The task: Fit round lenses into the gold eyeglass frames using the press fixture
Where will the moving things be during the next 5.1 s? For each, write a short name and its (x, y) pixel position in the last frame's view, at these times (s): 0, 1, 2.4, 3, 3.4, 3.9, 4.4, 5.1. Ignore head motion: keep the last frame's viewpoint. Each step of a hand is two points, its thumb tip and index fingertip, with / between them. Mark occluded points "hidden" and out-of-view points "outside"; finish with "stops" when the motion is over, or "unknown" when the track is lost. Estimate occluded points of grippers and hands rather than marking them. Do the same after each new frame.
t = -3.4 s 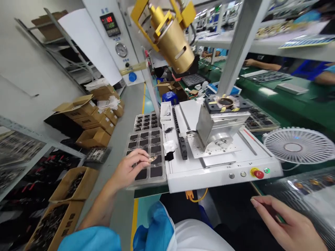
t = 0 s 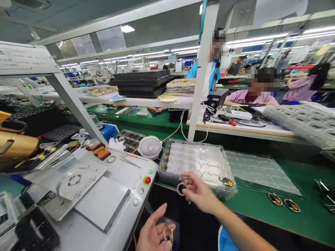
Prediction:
gold round frame: (168, 234) outside (150, 248) (139, 237) (138, 239) (140, 238) (140, 242) (122, 239)
round dark lens: (182, 189) (135, 222) (146, 213) (139, 236) (139, 239) (140, 238) (139, 242) (121, 239)
left hand: (167, 239)/(163, 211) outside/(135, 225) outside/(142, 226) outside/(134, 227) outside/(133, 230) outside/(133, 230) outside/(133, 235) (129, 245)/(98, 229)
right hand: (183, 188)/(180, 175) (131, 189)/(133, 189) (142, 213)/(146, 214) (134, 244)/(147, 227) (135, 243)/(146, 226) (134, 241)/(145, 223) (131, 243)/(146, 240) (124, 204)/(133, 203)

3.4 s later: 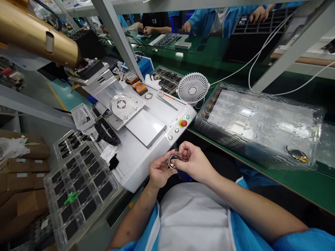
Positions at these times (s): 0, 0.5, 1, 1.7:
gold round frame: (173, 161) (174, 161) (174, 163) (159, 156)
round dark lens: (174, 161) (175, 161) (174, 163) (159, 156)
left hand: (178, 171)/(169, 154) (178, 171)/(169, 154) (177, 172)/(169, 157) (165, 161)/(142, 143)
right hand: (172, 163)/(181, 155) (171, 161)/(180, 153) (169, 162)/(179, 163) (162, 134)/(169, 136)

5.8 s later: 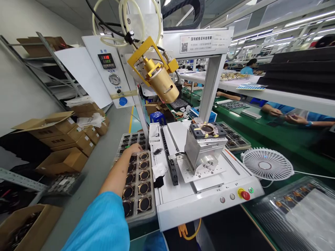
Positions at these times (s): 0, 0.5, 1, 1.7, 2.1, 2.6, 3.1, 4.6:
gold round frame: (207, 129) (207, 129) (207, 129) (243, 131) (277, 184) (242, 200) (247, 203) outside
gold round frame: hidden (143, 158) (159, 148) (192, 135) (208, 128) (201, 124) (195, 121) hidden
left hand: (145, 151)/(144, 149) (145, 164)/(146, 159) (160, 150)/(157, 153) (192, 140)/(191, 143) (213, 136)/(209, 134) (207, 146)/(212, 130) (233, 216)/(227, 198) outside/(270, 232)

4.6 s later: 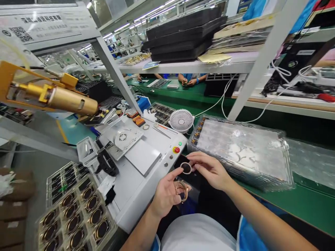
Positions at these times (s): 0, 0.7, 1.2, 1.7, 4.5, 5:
gold round frame: (181, 191) (177, 197) (176, 202) (169, 203) hidden (175, 179)
round dark lens: (186, 168) (179, 171) (174, 172) (172, 178) (180, 168) (186, 170)
left hand: (181, 202)/(183, 170) (174, 209)/(175, 174) (175, 218)/(174, 176) (164, 215)/(169, 178) unknown
right hand: (194, 166)/(186, 164) (180, 169)/(177, 164) (176, 168)/(169, 164) (176, 178)/(171, 182) (178, 176)/(179, 171) (183, 171)/(185, 171)

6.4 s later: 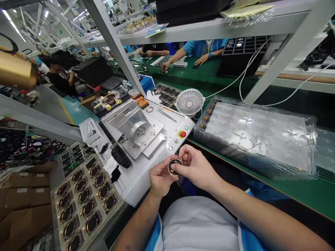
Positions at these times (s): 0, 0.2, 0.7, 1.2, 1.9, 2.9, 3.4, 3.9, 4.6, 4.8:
gold round frame: (175, 167) (176, 168) (153, 165) (159, 165) (165, 164) hidden hidden hidden hidden hidden
gold round frame: (108, 99) (108, 99) (108, 99) (108, 99) (108, 99) (108, 99) (108, 99) (108, 99) (106, 91) (130, 83)
gold round frame: hidden hidden hidden hidden hidden hidden (91, 181) (88, 177) (87, 101) (104, 101)
round dark lens: (175, 167) (176, 167) (153, 165) (159, 165) (165, 164) hidden hidden hidden hidden hidden
left hand: (176, 176)/(168, 159) (179, 179)/(170, 163) (154, 170)/(150, 159) (167, 170)/(143, 153) (169, 169)/(155, 153) (150, 184)/(152, 181) (100, 178)/(98, 173) (92, 181)/(97, 178) (97, 107)/(101, 110) (115, 105)/(118, 108)
right hand: (169, 167)/(180, 159) (169, 170)/(180, 168) (157, 143)/(167, 145) (159, 162)/(167, 163) (164, 164)/(168, 161) unknown

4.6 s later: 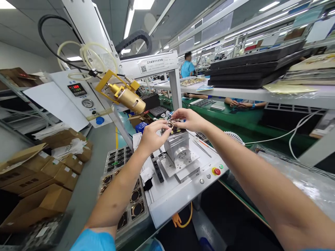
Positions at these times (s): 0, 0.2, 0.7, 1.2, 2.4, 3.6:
gold round frame: (175, 120) (192, 119) (221, 182) (216, 195) (215, 210) (215, 211)
gold round frame: (170, 125) (175, 126) (177, 125) (177, 125) hidden hidden
left hand: (170, 129)/(170, 131) (177, 130)/(177, 132) (181, 154)/(180, 137) (210, 206)/(207, 194) (220, 215)/(214, 202) (221, 217)/(215, 205)
right hand: (174, 124)/(173, 120) (189, 124)/(192, 119) (220, 186)/(218, 167) (216, 202)/(216, 182) outside outside

